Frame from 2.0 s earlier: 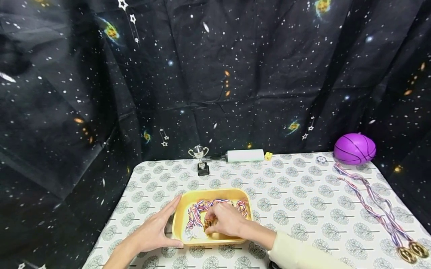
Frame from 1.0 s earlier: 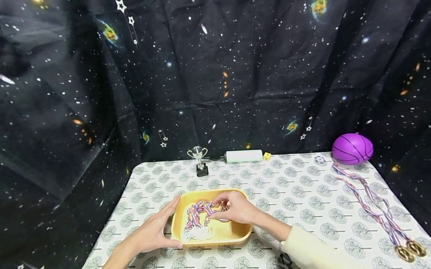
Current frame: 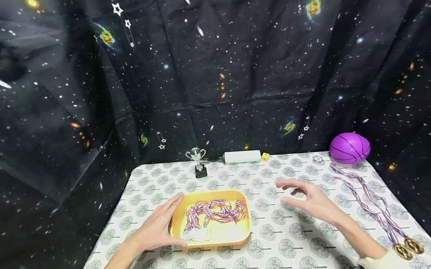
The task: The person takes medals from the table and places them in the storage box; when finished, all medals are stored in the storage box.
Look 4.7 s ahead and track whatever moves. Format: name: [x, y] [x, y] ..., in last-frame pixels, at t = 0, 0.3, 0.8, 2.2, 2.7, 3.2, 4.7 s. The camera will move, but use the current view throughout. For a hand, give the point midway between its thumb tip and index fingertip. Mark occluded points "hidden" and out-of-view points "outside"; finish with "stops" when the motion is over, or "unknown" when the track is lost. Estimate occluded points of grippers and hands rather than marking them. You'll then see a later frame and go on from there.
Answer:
gold medal with striped ribbon: [403, 251] [403, 251] [403, 251] hidden [403, 251] hidden [294, 139]
right hand: [275, 189] [314, 191] [366, 202] unknown

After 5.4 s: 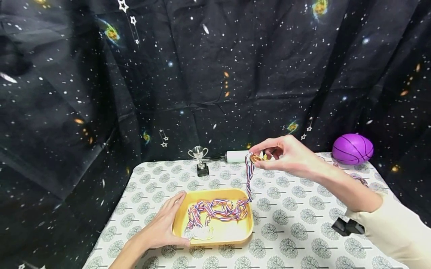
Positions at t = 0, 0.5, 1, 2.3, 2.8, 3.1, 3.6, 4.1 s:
gold medal with striped ribbon: [256, 158] [234, 168] [214, 181] [217, 224] [216, 230] stops
right hand: [250, 159] [228, 170] [209, 180] [211, 223] [211, 227] [214, 208] [239, 187] [296, 174]

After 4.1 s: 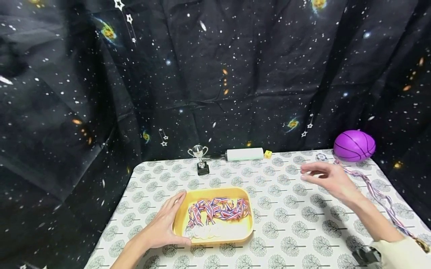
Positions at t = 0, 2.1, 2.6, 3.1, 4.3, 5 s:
gold medal with striped ribbon: [422, 244] hidden hidden [400, 204] [324, 113] [275, 111]

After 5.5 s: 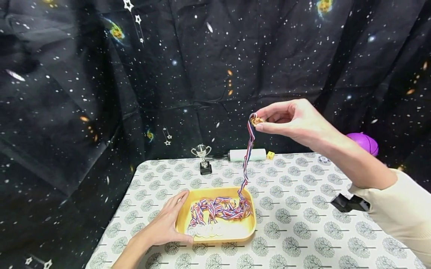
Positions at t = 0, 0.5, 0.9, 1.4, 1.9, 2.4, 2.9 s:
gold medal with striped ribbon: [257, 120] [233, 142] [222, 172] [225, 202] [228, 224] [229, 226] [229, 229]
right hand: [252, 124] [228, 146] [217, 173] [219, 201] [222, 223] [223, 224] [224, 219]

